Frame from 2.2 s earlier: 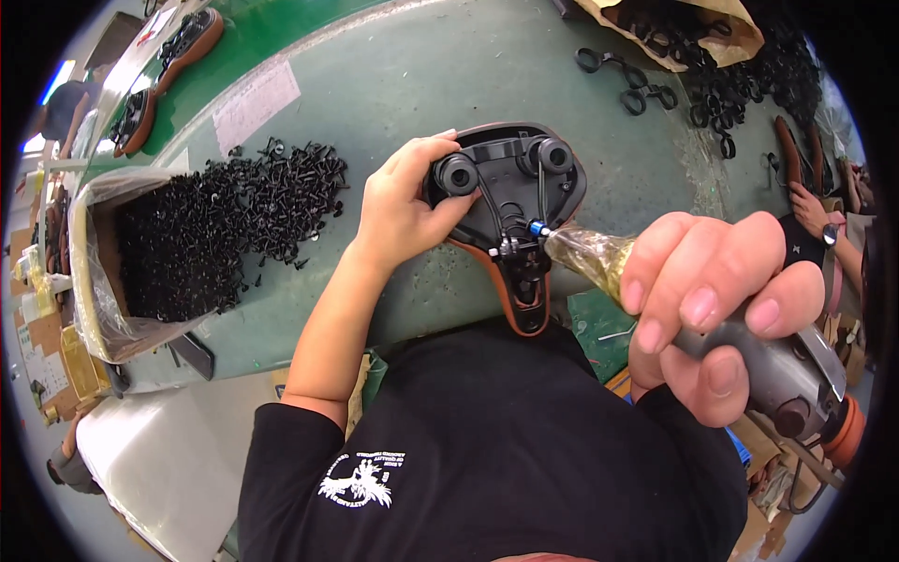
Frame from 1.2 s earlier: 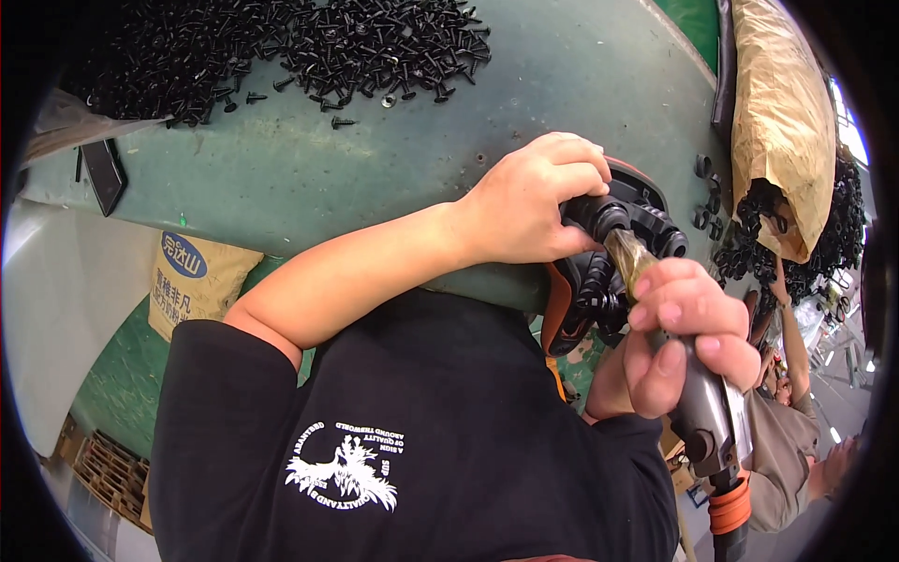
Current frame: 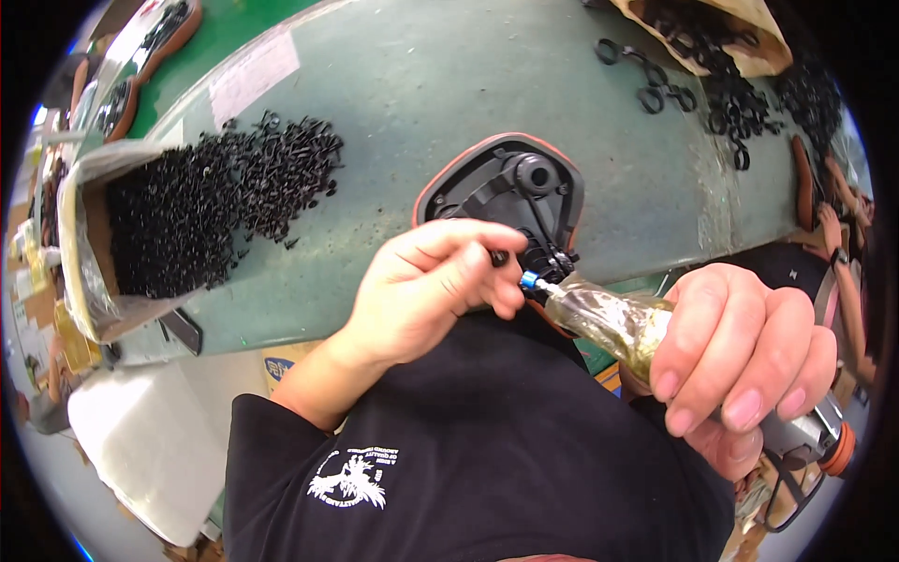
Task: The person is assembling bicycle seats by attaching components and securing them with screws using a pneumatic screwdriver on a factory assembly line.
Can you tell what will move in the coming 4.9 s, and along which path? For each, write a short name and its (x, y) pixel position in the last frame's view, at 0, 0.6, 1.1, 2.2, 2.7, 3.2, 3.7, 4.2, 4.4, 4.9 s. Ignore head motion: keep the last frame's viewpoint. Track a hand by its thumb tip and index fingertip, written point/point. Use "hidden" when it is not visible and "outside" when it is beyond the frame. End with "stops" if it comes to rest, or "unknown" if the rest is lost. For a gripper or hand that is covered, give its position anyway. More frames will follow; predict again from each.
pneumatic screwdriver: (716, 372) (769, 369) (691, 279) (702, 221) (601, 152) (627, 189) (731, 383) (756, 268) (738, 236) (593, 262)
black and brown bicycle seat: (506, 208) (506, 208) (514, 250) (241, 16) (164, 27) stops
black and brown bicycle seat: hidden hidden hidden hidden hidden (738, 198) (738, 198) (738, 181) (730, 168) (517, 203)
small black screw: (500, 259) (669, 241) hidden hidden hidden hidden hidden hidden hidden hidden
small black screw: hidden hidden hidden hidden hidden hidden (487, 283) (648, 277) hidden hidden
left hand: (470, 255)/(504, 229) (536, 240)/(555, 163) (525, 216)/(522, 174) (200, 45)/(187, 47) (343, 184)/(331, 185) (334, 194)/(327, 186) (481, 288)/(493, 272) (477, 233)/(487, 208) (468, 225)/(474, 213) (488, 179)/(463, 120)
right hand: (712, 452)/(781, 416) (736, 431)/(808, 387) (601, 245)/(639, 201) (649, 199)/(668, 176) (522, 162)/(533, 114) (556, 188)/(572, 145) (655, 396)/(696, 349) (748, 240)/(748, 231) (720, 225)/(721, 204) (556, 316)/(562, 284)

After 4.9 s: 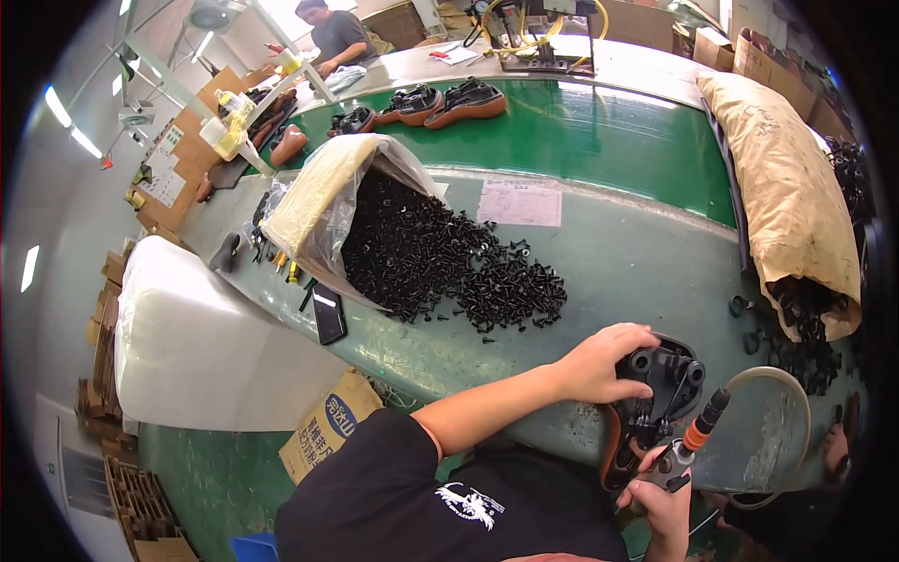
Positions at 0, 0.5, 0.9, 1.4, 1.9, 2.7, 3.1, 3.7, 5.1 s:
pneumatic screwdriver: (674, 457) (762, 485) (725, 431) (674, 404) (666, 375) (737, 469) (753, 487) (755, 443) (777, 483)
black and brown bicycle seat: (650, 400) (655, 403) (649, 404) (647, 404) (642, 406) (644, 398) (644, 398) (631, 432) (572, 164)
black and brown bicycle seat: hidden hidden hidden hidden hidden (808, 427) (808, 427) (808, 427) (783, 427)
small black screw: hidden hidden hidden hidden hidden (640, 418) (657, 439) (705, 385) hidden
left hand: (646, 377)/(654, 334) (626, 387)/(640, 352) (622, 381)/(634, 348) (631, 389)/(638, 354) (630, 391)/(632, 352) (626, 412)/(636, 405) (650, 441)/(659, 441) (644, 412)/(663, 389) (545, 169)/(530, 159)
right hand: (633, 485)/(647, 466) (723, 491)/(744, 464) (726, 445)/(752, 399) (669, 401)/(691, 373) (644, 367)/(653, 323) (728, 514)/(771, 481) (733, 515)/(770, 489) (732, 446)/(765, 408) (775, 463)/(778, 461)

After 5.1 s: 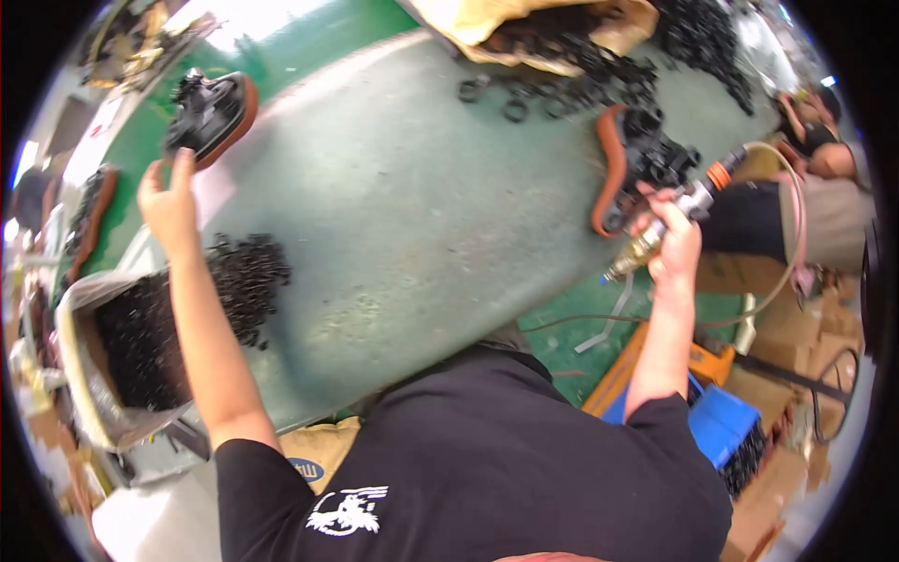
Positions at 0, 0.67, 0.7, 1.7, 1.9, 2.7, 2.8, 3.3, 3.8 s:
pneumatic screwdriver: (677, 218) (535, 258) (543, 255) (612, 351) (624, 341) (447, 353) (414, 346) (369, 318) (352, 345)
black and brown bicycle seat: (212, 119) (160, 122) stops
black and brown bicycle seat: (635, 166) (426, 275) (425, 274) (442, 260) (440, 268) (434, 279) (429, 280) (427, 289) (424, 297)
small black screw: hidden hidden hidden (421, 316) (447, 279) (328, 315) (322, 316) hidden hidden
left hand: (183, 155)/(170, 159) (278, 298)/(273, 296) (275, 299)/(272, 298) (446, 346)/(426, 274) (417, 257)/(390, 213) (402, 281)/(378, 249) (400, 279)/(375, 249) (412, 277)/(378, 250) (417, 301)/(377, 269)
right hand: (656, 201)/(658, 197) (520, 303)/(507, 280) (528, 300)/(517, 279) (633, 414)/(671, 363) (646, 377)/(681, 334) (473, 353)/(426, 315) (446, 348)/(381, 311) (370, 304)/(328, 265) (379, 348)/(299, 302)

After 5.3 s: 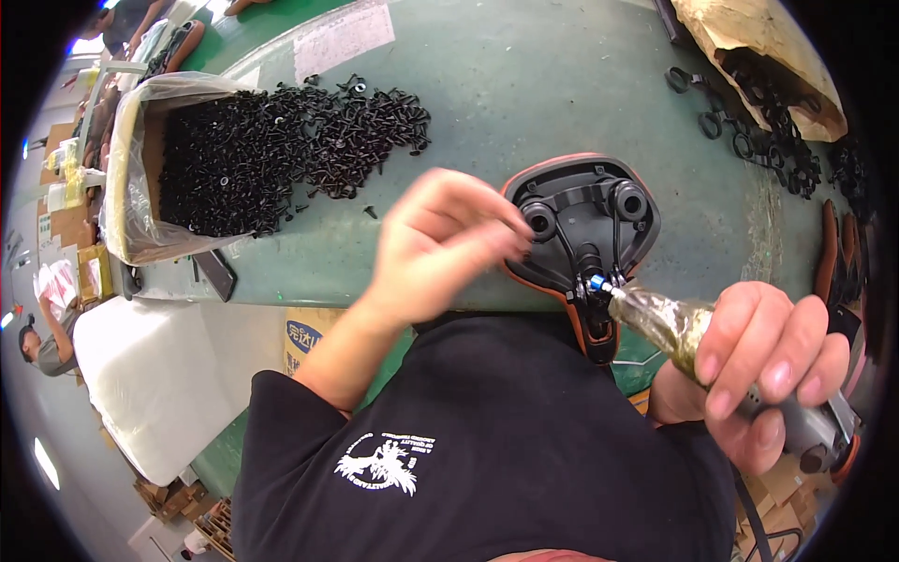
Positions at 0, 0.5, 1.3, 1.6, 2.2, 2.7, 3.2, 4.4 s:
pneumatic screwdriver: (744, 379) (758, 383) (784, 377) (744, 359) (716, 279) (776, 268) (753, 267) (601, 116)
black and brown bicycle seat: (583, 239) (583, 239) (597, 264) (588, 275) (568, 271) (606, 263) outside (132, 21)
small black screw: hidden (590, 296) (716, 246) hidden hidden hidden hidden hidden
left hand: (495, 232)/(504, 202) (580, 311)/(605, 288) (594, 230)/(621, 200) (600, 242)/(605, 208) (607, 247)/(609, 213) (591, 239)/(625, 211) outside (449, 130)/(420, 104)
right hand: (748, 434)/(795, 398) (736, 446)/(791, 408) (747, 352)/(804, 336) (691, 335)/(743, 317) (665, 249)/(693, 235) (729, 224)/(752, 206) (708, 232)/(733, 218) (545, 140)/(548, 104)

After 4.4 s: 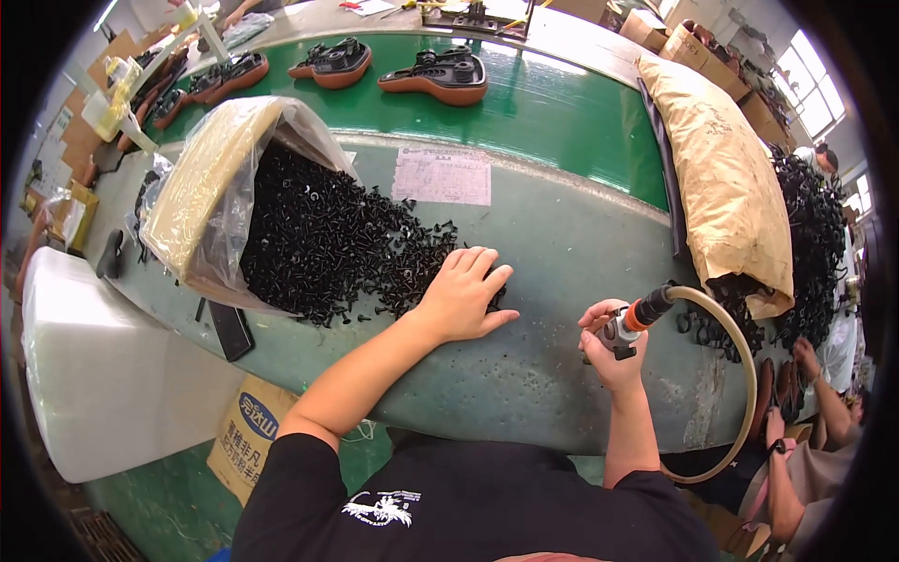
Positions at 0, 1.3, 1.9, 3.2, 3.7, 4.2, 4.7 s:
pneumatic screwdriver: (625, 326) (658, 345) (655, 346) (658, 342) (657, 357) (680, 444) (695, 475)
left hand: (514, 305)/(500, 276) (480, 307)/(478, 290) (480, 307)/(477, 292) (477, 307)/(475, 297) (493, 311)/(493, 309) (564, 409)/(573, 409) (552, 428)/(562, 424)
right hand: (584, 335)/(593, 310) (621, 342)/(632, 319) (620, 343)/(631, 321) (614, 340)/(629, 318) (616, 352)/(638, 332) (675, 453)/(688, 423) (652, 479)/(683, 452)

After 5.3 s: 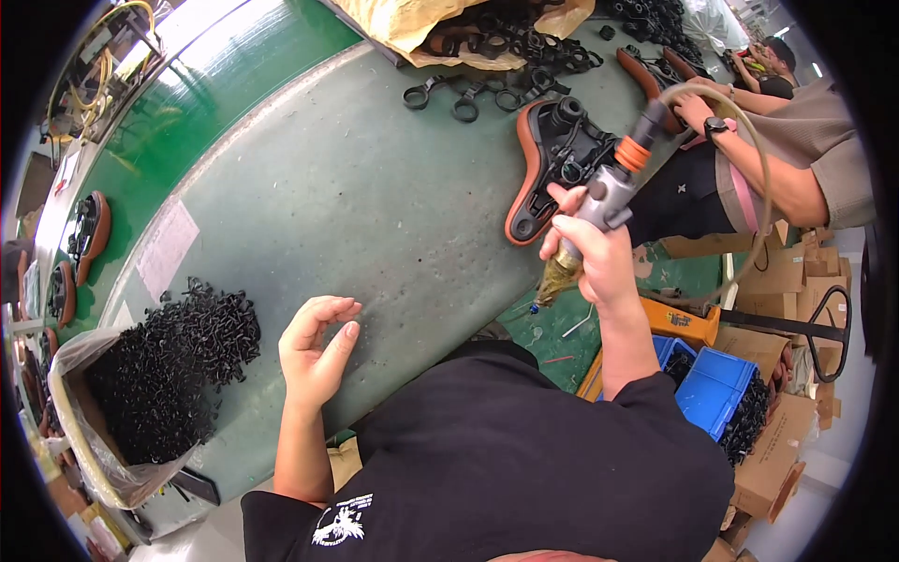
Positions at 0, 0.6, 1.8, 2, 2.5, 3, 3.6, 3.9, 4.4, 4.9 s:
pneumatic screwdriver: (601, 208) (577, 203) (573, 232) (612, 269) (435, 371) (376, 371) (345, 383) (347, 355) (477, 324) (590, 323)
black and brown bicycle seat: (562, 162) (528, 154) (415, 286) (413, 285) (417, 283) (413, 283) (412, 285) (417, 294) (404, 288) (404, 288)
small black screw: (531, 313) (532, 315) (486, 326) (473, 329) (308, 348) hidden hidden hidden hidden hidden
left hand: (352, 327)/(347, 306) (326, 322)/(321, 307) (384, 303)/(360, 264) (377, 301)/(340, 275) (375, 299)/(340, 290) (379, 302)/(346, 287) (384, 302)/(351, 286) (387, 299)/(356, 273) (255, 310)/(244, 312) (399, 349)/(416, 318)
right hand: (559, 218)/(564, 206) (531, 225)/(536, 208) (557, 286)/(542, 265) (638, 298)/(617, 216) (453, 378)/(411, 347) (386, 374)/(358, 354) (346, 371)/(315, 350) (330, 354)/(295, 327) (506, 344)/(477, 287) (625, 390)/(665, 318)

